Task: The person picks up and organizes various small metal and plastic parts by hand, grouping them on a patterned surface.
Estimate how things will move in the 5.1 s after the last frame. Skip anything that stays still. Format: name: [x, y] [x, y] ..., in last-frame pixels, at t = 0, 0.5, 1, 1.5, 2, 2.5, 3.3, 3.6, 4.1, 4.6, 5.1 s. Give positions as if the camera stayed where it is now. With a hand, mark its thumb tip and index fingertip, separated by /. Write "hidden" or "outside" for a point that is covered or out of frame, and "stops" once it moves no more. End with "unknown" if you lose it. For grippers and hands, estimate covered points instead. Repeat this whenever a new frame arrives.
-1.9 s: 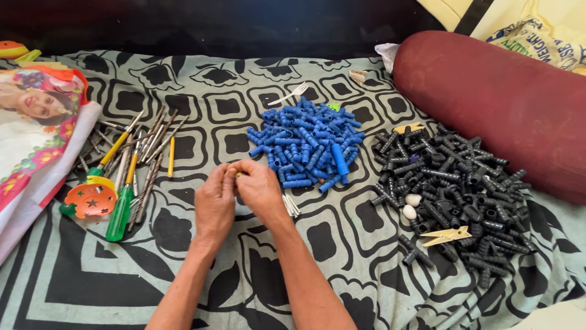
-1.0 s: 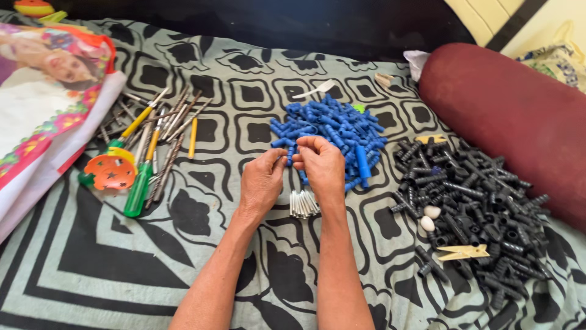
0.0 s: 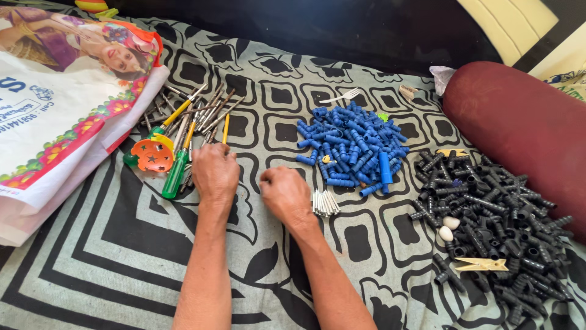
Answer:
bunch of silver nails: [325, 203] [319, 199] [339, 209] [357, 217] [373, 226] stops
yellow pencil-like stick: [226, 129] [226, 129] [226, 129] [226, 129] [226, 129] [222, 129] [213, 128] [241, 167] stops
large green-handled screwdriver: [179, 161] [179, 161] [179, 161] [179, 161] [179, 161] [179, 161] [147, 171] [148, 168] [131, 154] [118, 186] [127, 207]
smaller green-handled screwdriver: [163, 126] [163, 126] [163, 126] [163, 126] [163, 126] [163, 126] [195, 129] [186, 136] [172, 145] [178, 145] [159, 165]
orange plastic toy with star cutouts: [153, 155] [153, 155] [153, 155] [153, 155] [153, 155] [153, 155] [131, 156] [139, 158] [118, 146] [110, 168] [178, 175]
printed shopping bag: [60, 105] [60, 105] [60, 105] [60, 105] [60, 105] [60, 105] [60, 105] [60, 105] [71, 99] [57, 108] [49, 94]
bunch of metal drill bits: [206, 117] [206, 117] [206, 117] [206, 117] [206, 117] [206, 117] [210, 120] [212, 130] stops
left hand: [233, 154]/[226, 149] [244, 161]/[239, 157] [242, 163]/[237, 160] [241, 164]/[237, 162] [222, 157]/[219, 150] [236, 139]/[222, 109] [201, 144]/[197, 129] [213, 119]/[196, 106] [180, 108]/[157, 88] [182, 136]/[168, 133] [122, 110]/[109, 111]
right hand: [264, 182]/[263, 181] [298, 197]/[322, 187] [308, 199]/[313, 192] [362, 215]/[364, 212] [241, 208]/[250, 181] [239, 183]/[250, 159] [238, 185]/[248, 161] [240, 184]/[250, 160] [244, 183]/[252, 161] stops

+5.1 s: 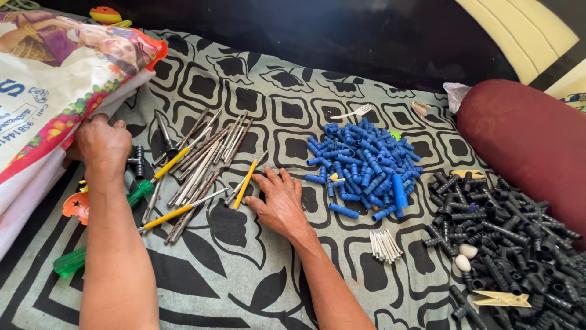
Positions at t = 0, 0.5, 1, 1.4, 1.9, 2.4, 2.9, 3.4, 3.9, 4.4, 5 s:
printed shopping bag: [50, 101] [55, 105] [62, 121] [52, 109] [59, 113] [51, 118] stops
black plastic T-connector: [137, 162] [137, 162] [137, 162] [137, 162] [137, 162] [137, 162] [137, 162] [137, 162] [137, 162] [137, 162] [188, 161]
small blue wall plug: hidden hidden hidden hidden hidden hidden [230, 186] [259, 192] [285, 197] [297, 194] [311, 192]
left hand: [124, 119]/[111, 119] [138, 121]/[122, 119] [172, 142]/[161, 142] [132, 119]/[132, 107] [157, 150]/[142, 146] [194, 172]/[192, 160] [234, 171]/[241, 164] [249, 176]/[252, 171] [276, 206]/[280, 186] [286, 225]/[290, 187] [239, 188]/[242, 179]
right hand: [248, 201]/[255, 176] [248, 202]/[254, 176] [248, 204]/[251, 179] [249, 203]/[253, 178] [250, 203]/[252, 179] [250, 204]/[251, 181] [247, 199]/[242, 187] [253, 184]/[248, 180] [285, 211]/[291, 199] [288, 193]/[287, 187] [279, 192]/[284, 182]

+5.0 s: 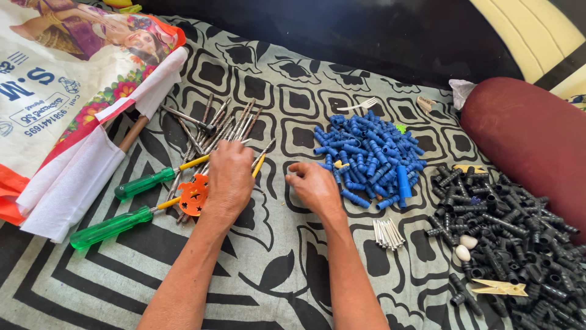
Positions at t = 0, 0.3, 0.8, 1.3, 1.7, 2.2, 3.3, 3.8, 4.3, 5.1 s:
yellow pencil-like stick: [258, 167] [258, 167] [258, 167] [258, 167] [258, 167] [258, 167] [254, 161] [274, 180] [282, 183] [296, 180]
steel drill bit: [261, 155] [261, 155] [261, 155] [261, 155] [261, 155] [261, 155] [259, 150] [276, 164] [279, 178] [289, 181]
black plastic T-connector: [251, 153] [262, 150] [281, 147] [361, 134] [469, 141] hidden hidden hidden hidden hidden
left hand: [249, 172]/[252, 164] [230, 164]/[232, 160] [260, 153]/[260, 136] [321, 169]/[314, 137] [412, 175]/[416, 147] [473, 202]/[481, 188] [244, 163]/[252, 150] [271, 177]/[272, 167] [280, 181]/[274, 178] [287, 197]/[288, 173]
right hand: [288, 177]/[293, 168] [263, 184]/[265, 175] [261, 171]/[258, 151] [322, 146]/[326, 132] [410, 149]/[415, 139] [479, 188]/[473, 175] [262, 179]/[257, 172] [279, 174]/[274, 171] [285, 182]/[288, 181] [294, 183]/[301, 172]

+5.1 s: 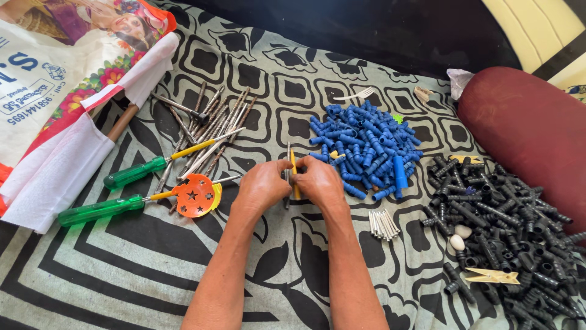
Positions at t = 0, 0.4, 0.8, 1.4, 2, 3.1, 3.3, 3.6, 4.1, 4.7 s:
yellow pencil-like stick: [295, 174] [303, 172] [305, 172] [306, 190] [304, 172] stops
large green-handled screwdriver: [131, 203] [131, 203] [131, 203] [131, 203] [131, 203] [131, 203] [131, 203] [131, 203] [123, 213] [126, 205]
orange plastic toy with star cutouts: [196, 195] [196, 195] [196, 195] [196, 195] [196, 195] [196, 195] [196, 195] [196, 195] [188, 225] [182, 238]
steel drill bit: [287, 175] [288, 174] [288, 174] [300, 150] [308, 171] [306, 176] stops
left hand: [286, 192]/[286, 167] [282, 173]/[274, 165] [285, 181]/[285, 174] [278, 166]/[281, 160] [304, 177]/[305, 158] [284, 164]/[287, 151] [265, 159]/[264, 155] [251, 151]/[252, 145] [263, 140]/[261, 137] [280, 143]/[282, 137]
right hand: [293, 178]/[299, 167] [298, 178]/[308, 165] [300, 174]/[311, 165] [297, 170]/[304, 163] [308, 175]/[310, 173] [287, 160]/[287, 151] [264, 166]/[265, 159] [241, 182]/[248, 173] [232, 195]/[236, 175] [241, 232]/[234, 219]

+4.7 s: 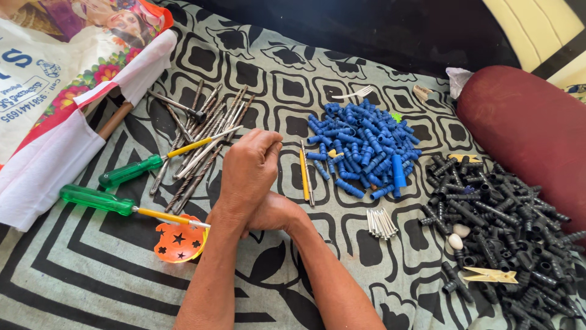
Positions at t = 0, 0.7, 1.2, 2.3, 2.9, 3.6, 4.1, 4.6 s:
yellow pencil-like stick: [304, 176] [304, 176] [304, 176] [293, 179] [290, 177] [291, 175] [290, 175] [290, 181]
large green-handled screwdriver: [125, 206] [214, 157] [267, 164] [286, 176] [283, 167] [282, 166] [280, 159] [280, 159]
steel drill bit: [308, 174] [308, 174] [308, 174] [297, 180] [295, 180] [294, 181] [295, 194] [297, 202]
left hand: [279, 144]/[281, 139] [276, 148]/[269, 148] [288, 162]/[282, 158] [289, 192]/[285, 168] [283, 216]/[283, 155] [283, 214]/[284, 163] [271, 188]/[271, 159] [254, 173]/[242, 161]
right hand: [239, 234]/[233, 220] [309, 136]/[304, 132] [342, 123]/[341, 117] [295, 181]/[292, 168] [291, 180]/[290, 169] [294, 179]/[293, 168] [289, 172]/[290, 165] [285, 170]/[286, 163]

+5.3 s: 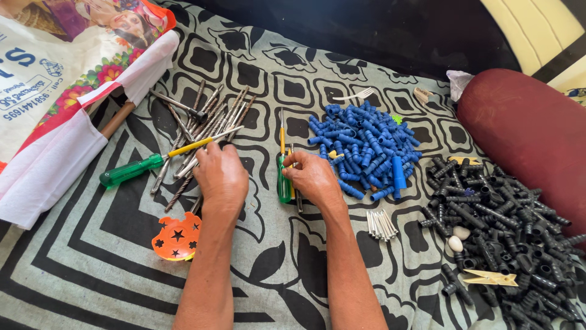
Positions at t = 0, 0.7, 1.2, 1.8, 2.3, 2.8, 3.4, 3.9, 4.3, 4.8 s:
large green-handled screwdriver: [283, 162] [283, 162] [283, 162] [287, 165] [285, 164] [291, 169] [290, 171] [292, 173] stops
steel drill bit: [299, 198] [299, 198] [299, 198] [299, 198] [299, 198] [301, 192] [301, 194] [304, 188] [303, 185] [308, 184]
long rusty drill bit: [198, 203] [252, 182] [264, 166] [306, 165] [298, 171] [301, 172] stops
left hand: [232, 162]/[228, 154] [254, 168]/[255, 154] [263, 152]/[261, 135] [286, 174]/[285, 157] [293, 177]/[282, 171] [294, 185]/[288, 175] [294, 184]/[293, 174] [298, 180]/[295, 169] [298, 185]/[297, 172] [298, 184]/[293, 163]
right hand: [284, 172]/[287, 164] [270, 174]/[266, 175] [265, 180]/[264, 171] [302, 176]/[305, 170] [300, 179]/[301, 177] [301, 182]/[303, 176] [297, 176]/[298, 171] [307, 225]/[292, 166] [302, 220]/[291, 165] [302, 182]/[301, 169]

